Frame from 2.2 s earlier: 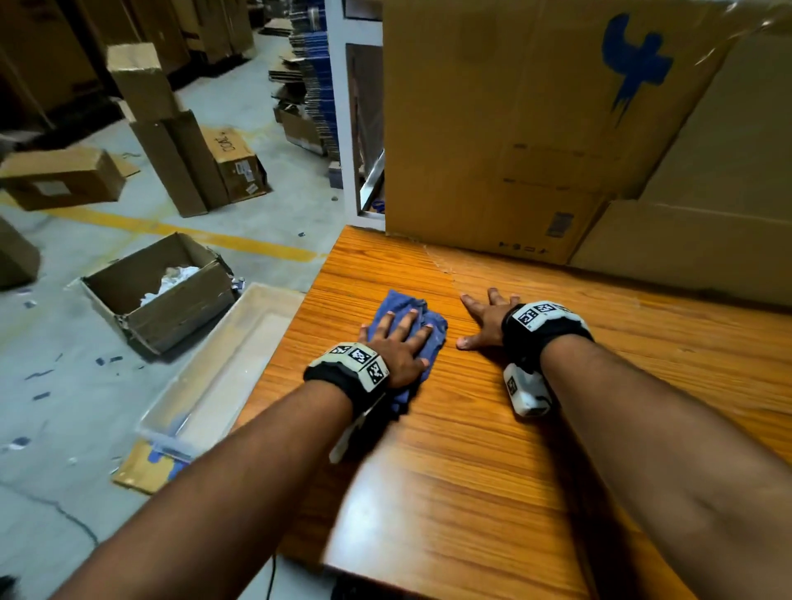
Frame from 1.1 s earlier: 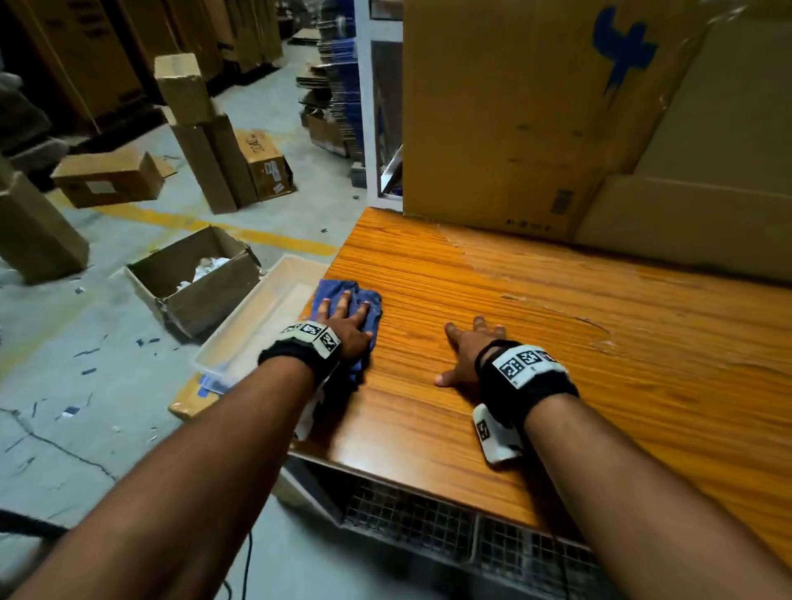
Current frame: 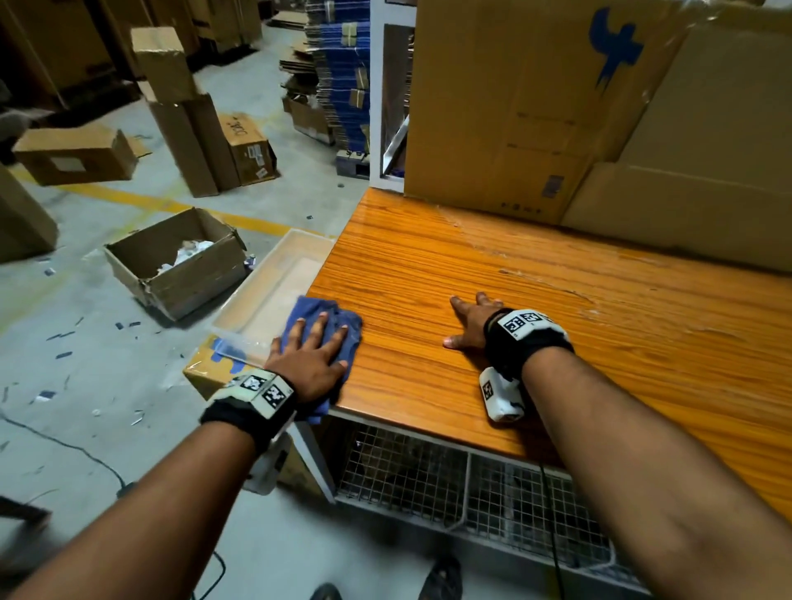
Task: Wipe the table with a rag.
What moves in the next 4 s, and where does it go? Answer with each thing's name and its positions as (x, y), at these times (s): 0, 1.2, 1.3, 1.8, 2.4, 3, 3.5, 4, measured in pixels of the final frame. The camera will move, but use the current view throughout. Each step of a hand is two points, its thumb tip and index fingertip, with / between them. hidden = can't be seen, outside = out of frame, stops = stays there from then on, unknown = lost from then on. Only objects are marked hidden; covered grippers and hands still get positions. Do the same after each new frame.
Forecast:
blue cloth rag: (319, 346) (391, 388) (425, 387) (433, 395) (501, 368) (474, 350) (505, 331) (528, 322)
left hand: (347, 359)/(347, 323) (358, 360)/(356, 323) (358, 359)/(355, 323) (358, 359)/(356, 321) (367, 344)/(369, 312) (367, 344)/(370, 311) (368, 344)/(370, 312) (375, 319)/(368, 282)
right hand: (443, 345)/(455, 297) (351, 405)/(380, 349) (391, 399)/(418, 349) (399, 409)/(424, 360) (471, 375)/(490, 340) (433, 359)/(459, 323) (465, 336)/(497, 306) (491, 330)/(517, 301)

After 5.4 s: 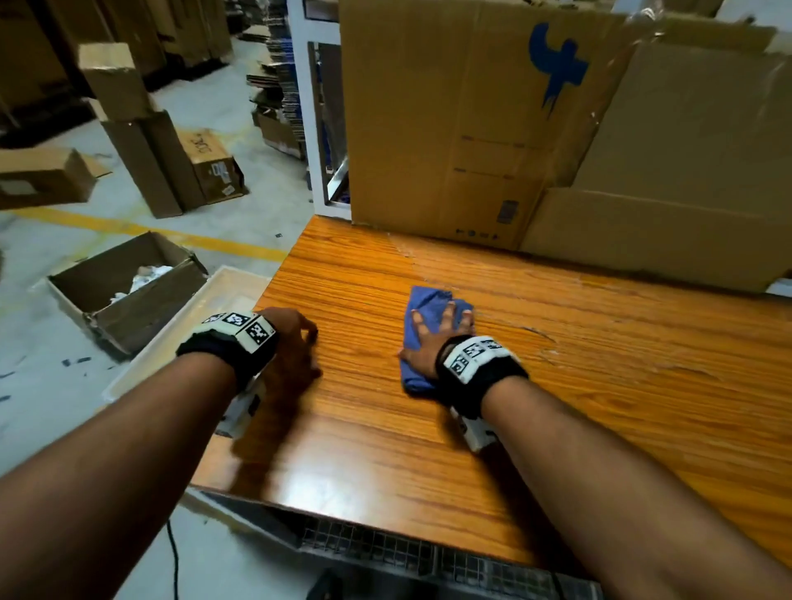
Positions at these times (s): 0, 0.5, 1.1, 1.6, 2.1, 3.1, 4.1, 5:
blue cloth rag: (433, 336) (469, 327) (437, 314) (490, 306) (476, 281) (466, 287) (566, 322) (563, 285)
left hand: (305, 363)/(309, 333) (343, 339)/(349, 284) (342, 335)/(347, 281) (365, 310)/(361, 257) (366, 312)/(368, 256) (364, 314)/(368, 256) (473, 338)/(460, 279) (464, 335)/(458, 277)
right hand: (396, 355)/(414, 314) (427, 333)/(455, 303) (399, 322)/(425, 292) (451, 308)/(480, 284) (441, 286)/(464, 262) (436, 291)/(450, 267) (530, 323)/(548, 299) (542, 287)/(548, 265)

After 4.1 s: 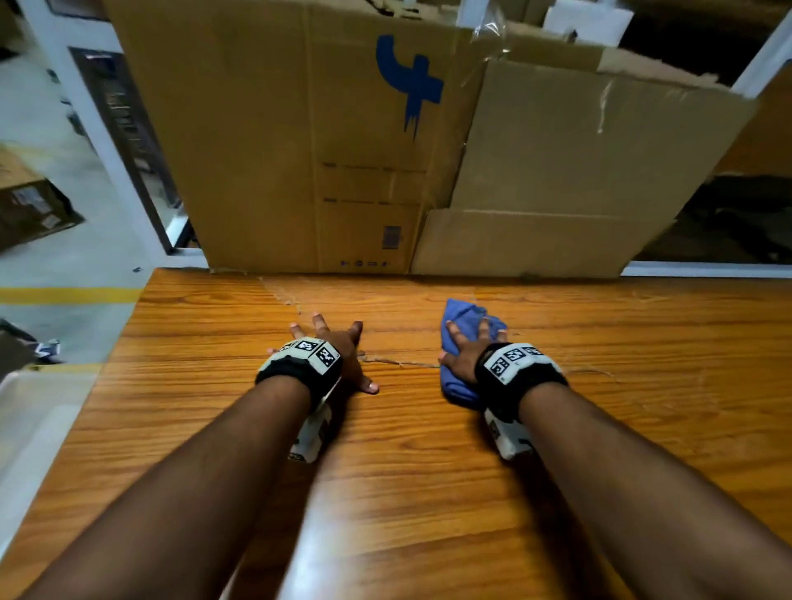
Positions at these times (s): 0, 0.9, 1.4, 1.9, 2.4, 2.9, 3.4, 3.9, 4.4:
blue cloth rag: (470, 348) (461, 304) (485, 306) (503, 332) (493, 364) (530, 391) (528, 396) (498, 422) (526, 478)
left hand: (381, 392)/(356, 320) (370, 389)/(353, 317) (381, 395)/(354, 320) (376, 391)/(352, 319) (376, 390)/(354, 322) (369, 385)/(357, 331) (364, 502)/(336, 406) (357, 575)/(324, 451) (359, 575)/(326, 450)
right hand: (436, 357)/(449, 324) (441, 311)/(443, 284) (464, 308)/(467, 282) (477, 339)/(483, 310) (467, 368)/(474, 335) (501, 395)/(512, 362) (498, 403)/(505, 367) (477, 441)/(472, 393) (506, 507)/(497, 445)

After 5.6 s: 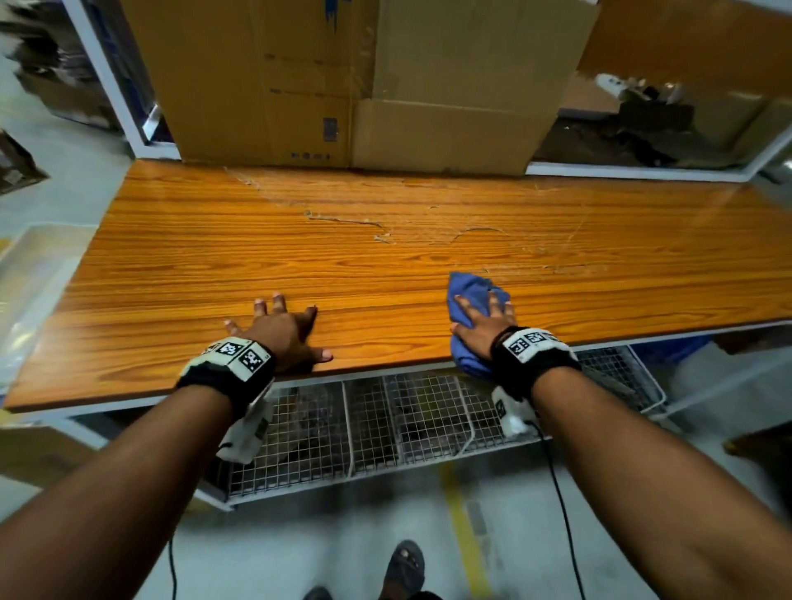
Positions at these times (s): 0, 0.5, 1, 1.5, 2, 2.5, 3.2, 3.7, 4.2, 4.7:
blue cloth rag: (478, 320) (511, 338) (565, 323) (557, 302) (505, 288) (452, 272) (476, 247) (457, 240) (453, 233) (435, 215)
left hand: (334, 352)/(316, 304) (334, 356)/(326, 317) (410, 354)/(396, 304) (405, 356)/(391, 303) (408, 279)/(388, 239) (392, 269)/(378, 217) (401, 275)/(379, 220) (395, 276)/(379, 219) (402, 240)/(362, 197) (408, 240)/(364, 203)
right hand: (450, 324)/(457, 296) (479, 336)/(491, 310) (540, 325)/(545, 297) (537, 309)/(535, 281) (493, 297)/(486, 269) (440, 280)/(433, 253) (461, 253)/(456, 231) (447, 248)/(438, 227) (445, 238)/(437, 218) (424, 221)/(416, 204)

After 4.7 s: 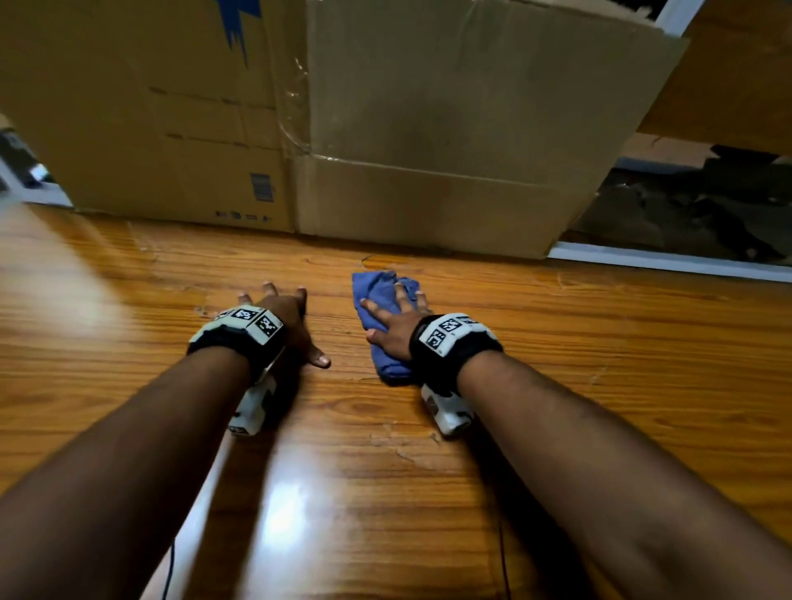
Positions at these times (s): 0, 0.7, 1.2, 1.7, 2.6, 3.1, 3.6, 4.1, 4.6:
blue cloth rag: (390, 323) (430, 283) (445, 285) (487, 350) (497, 388) (511, 344) (526, 320) (500, 301) (505, 312)
left hand: (333, 366)/(300, 288) (329, 364)/(300, 286) (326, 362)/(300, 286) (327, 360)/(303, 290) (425, 342)/(421, 300) (464, 348)/(452, 298) (450, 317)/(440, 310) (442, 314)/(439, 304) (442, 328)/(447, 301)
right hand: (367, 333)/(368, 301) (408, 284)/(412, 263) (421, 286)/(427, 261) (466, 351)/(472, 323) (479, 395)/(480, 357) (496, 349)/(489, 317) (515, 324)/(506, 296) (486, 307)/(477, 279) (492, 318)/(481, 290)

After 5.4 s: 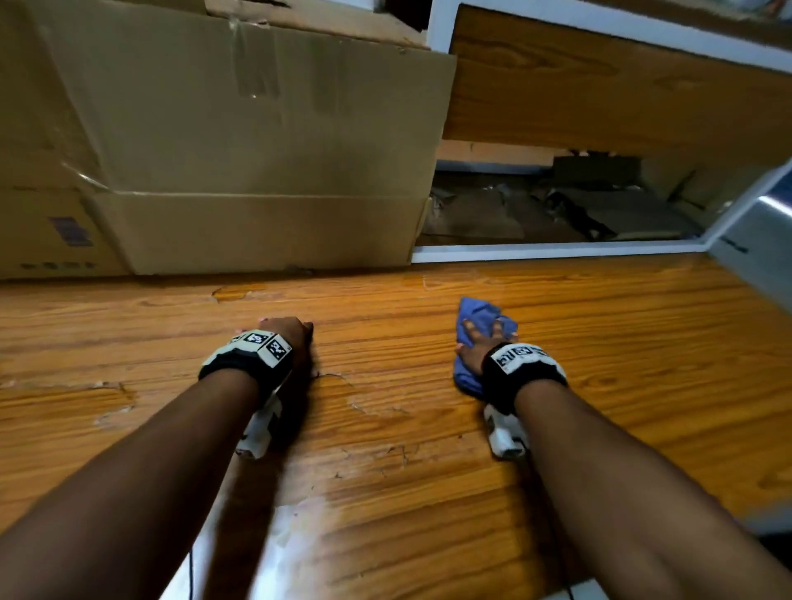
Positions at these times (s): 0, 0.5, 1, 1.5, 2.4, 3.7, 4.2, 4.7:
blue cloth rag: (484, 344) (495, 382) (465, 387) (522, 424) (460, 522) (631, 510) (711, 479) (700, 458)
left hand: (310, 365)/(304, 328) (315, 372)/(302, 346) (314, 559)/(308, 433) (313, 551)/(312, 430) (305, 541)/(299, 430) (510, 543)/(445, 432) (455, 487)/(436, 454) (464, 473)/(443, 457)
right hand: (456, 346)/(466, 321) (464, 386)/(476, 353) (435, 395)/(444, 357) (488, 432)/(494, 390) (436, 547)/(427, 483) (591, 523)/(589, 467) (679, 487)/(670, 439) (677, 464)/(667, 421)

